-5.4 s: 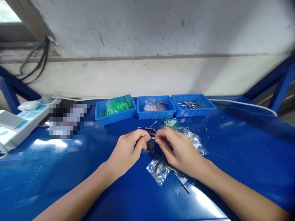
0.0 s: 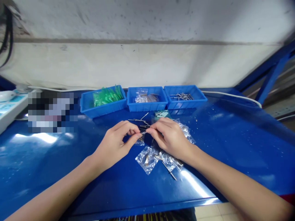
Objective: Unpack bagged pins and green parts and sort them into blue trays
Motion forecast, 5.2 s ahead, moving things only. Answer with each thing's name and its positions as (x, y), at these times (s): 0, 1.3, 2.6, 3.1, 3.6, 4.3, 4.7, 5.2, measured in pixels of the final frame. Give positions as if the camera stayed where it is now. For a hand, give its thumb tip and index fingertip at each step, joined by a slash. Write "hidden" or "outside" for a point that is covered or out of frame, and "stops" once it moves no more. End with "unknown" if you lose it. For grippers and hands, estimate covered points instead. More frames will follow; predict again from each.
thin metal pin: (143, 133) (141, 130) (146, 131) (145, 132) (145, 132) (142, 132) (144, 133) (147, 138)
left hand: (139, 135)/(138, 134) (139, 133)/(141, 128) (137, 133)/(137, 134) (138, 134)/(139, 135) (137, 133)/(138, 134) (138, 134)/(140, 131) (137, 133)/(137, 141) (141, 140)/(141, 139)

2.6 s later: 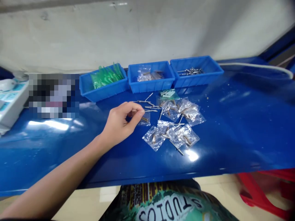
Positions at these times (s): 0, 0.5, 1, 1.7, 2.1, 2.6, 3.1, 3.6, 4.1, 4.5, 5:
small bag of pale green parts: (168, 96) (168, 96) (168, 96) (168, 96) (168, 96) (168, 96) (168, 96) (168, 96) (165, 92) (142, 106) (147, 110)
thin metal pin: (149, 111) (149, 113) (148, 112) (145, 111) (147, 113) (150, 117) (147, 115) (181, 87) hidden hidden hidden
left hand: (140, 113)/(140, 115) (141, 115)/(142, 116) (140, 113)/(141, 115) (141, 114)/(142, 111) (139, 113)/(140, 122) (144, 120)/(145, 119) (139, 115)/(140, 124) (143, 116)/(146, 119) (147, 118)/(150, 122) (139, 110)/(147, 108) (133, 113)/(145, 110)

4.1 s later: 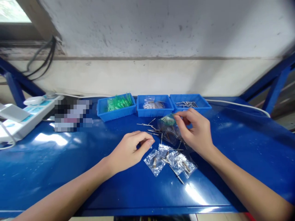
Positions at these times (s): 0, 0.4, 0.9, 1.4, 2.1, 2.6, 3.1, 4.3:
small bag of pale green parts: (168, 120) (151, 130) (154, 134) (148, 136) (152, 136) (156, 132) (207, 75) (108, 105)
left hand: (153, 141)/(155, 144) (147, 133)/(153, 132) (141, 135)/(152, 134) (145, 129)/(150, 132) (145, 129)/(151, 140) (145, 138)/(153, 138) (147, 140)/(151, 130) (134, 124)/(137, 124)
right hand: (177, 118)/(174, 120) (163, 138)/(156, 133) (164, 132)/(163, 146) (163, 141)/(152, 137) (162, 142)/(151, 135) (163, 136)/(160, 144) (187, 93)/(183, 89) (116, 100)/(117, 103)

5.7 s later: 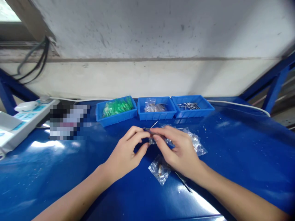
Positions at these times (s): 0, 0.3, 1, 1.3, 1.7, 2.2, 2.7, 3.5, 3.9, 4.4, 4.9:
small clear bag of pins: (150, 136) (195, 91) hidden hidden hidden hidden hidden hidden hidden hidden hidden
clear bag of metal pins: (160, 169) (160, 169) (151, 142) (151, 144) (149, 138) (155, 138) (149, 136) (163, 106) stops
long metal pin: hidden (146, 128) (146, 128) (146, 128) (146, 128) (146, 128) hidden hidden (151, 129) (152, 136) (154, 136)
left hand: (145, 143)/(151, 138) (162, 172)/(163, 152) (145, 142)/(148, 132) (147, 146)/(153, 143) (142, 132)/(148, 144) (145, 142)/(150, 142) (143, 135)/(146, 135) (149, 133)/(152, 127) (142, 128)/(143, 130) (146, 135)/(148, 131) (148, 137)/(150, 137)
right hand: (159, 138)/(151, 132) (193, 107)/(188, 90) (156, 137)/(150, 134) (157, 137)/(154, 134) (160, 144)/(154, 145) (156, 136)/(151, 143) (161, 146)/(146, 141) (171, 117)/(171, 101) (158, 132)/(156, 126) (157, 137)/(155, 140) (159, 135)/(162, 146)

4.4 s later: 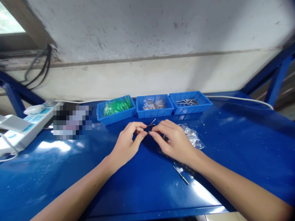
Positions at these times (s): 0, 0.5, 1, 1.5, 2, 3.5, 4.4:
long metal pin: (148, 131) (150, 131) (177, 110) hidden hidden hidden hidden
left hand: (143, 131)/(145, 127) (145, 132)/(147, 133) (143, 126)/(146, 126) (143, 128)/(143, 127) (142, 128)/(144, 130) (146, 134)/(153, 133) (143, 131)/(145, 136)
right hand: (153, 132)/(152, 136) (155, 130)/(158, 141) (177, 112)/(176, 118) (160, 123)/(161, 126) (156, 129)/(153, 125) (156, 131)/(154, 132) (155, 133)/(153, 131)

